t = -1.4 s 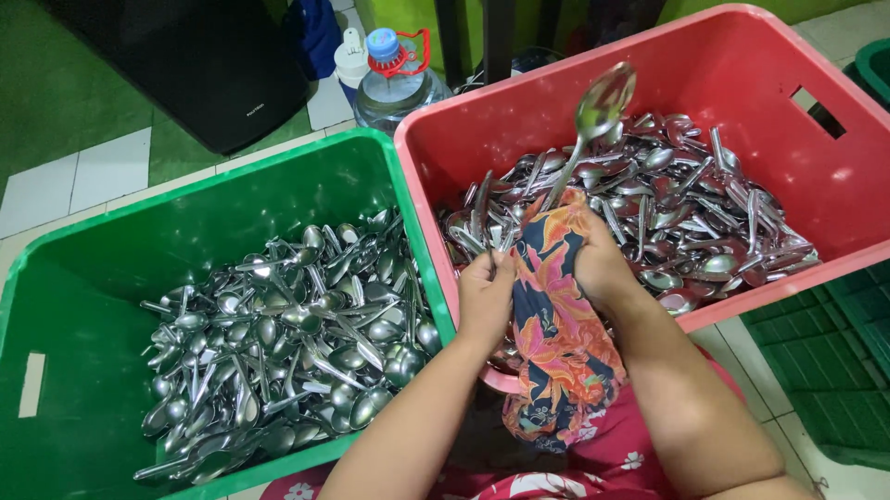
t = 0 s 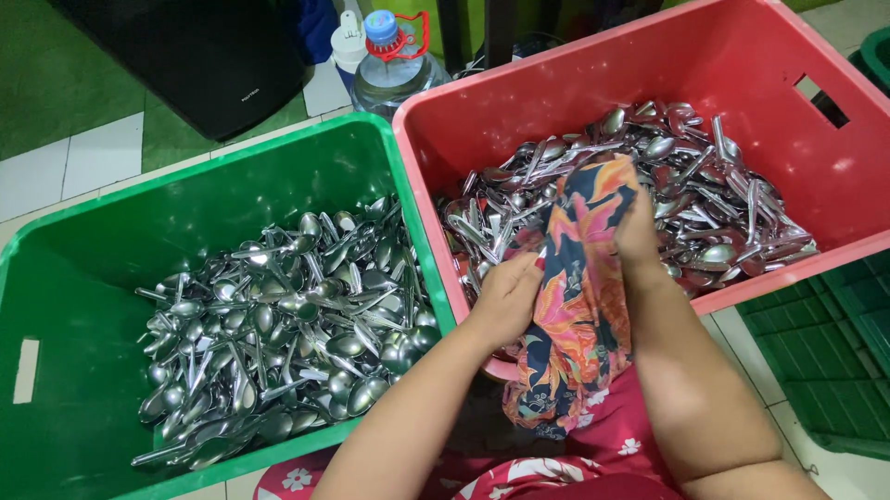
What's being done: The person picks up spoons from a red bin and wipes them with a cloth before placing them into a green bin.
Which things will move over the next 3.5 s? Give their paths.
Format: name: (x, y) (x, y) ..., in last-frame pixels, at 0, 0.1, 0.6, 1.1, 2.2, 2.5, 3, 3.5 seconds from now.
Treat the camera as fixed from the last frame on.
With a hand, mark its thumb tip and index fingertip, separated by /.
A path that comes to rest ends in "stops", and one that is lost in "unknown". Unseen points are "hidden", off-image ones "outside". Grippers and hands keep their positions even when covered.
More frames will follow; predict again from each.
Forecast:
floral cloth: (577, 299) (570, 298) (583, 299) (568, 303) (558, 313) (554, 323) (555, 312) (583, 289)
metal spoon: (568, 191) (567, 194) (563, 191) (559, 188) (582, 160) (558, 151) hidden hidden
left hand: (541, 264)/(552, 287) (540, 263)/(551, 288) (542, 265)/(543, 292) (519, 259)/(526, 285) (513, 243)/(509, 273) (513, 253)/(515, 260) (518, 249)/(521, 242) (550, 262)/(530, 244)
right hand: (600, 183)/(587, 195) (598, 184)/(581, 187) (628, 176)/(616, 171) (616, 196)/(600, 191) (567, 190)/(535, 205) (527, 236)/(522, 217) (541, 222)/(524, 192) (623, 195)/(585, 190)

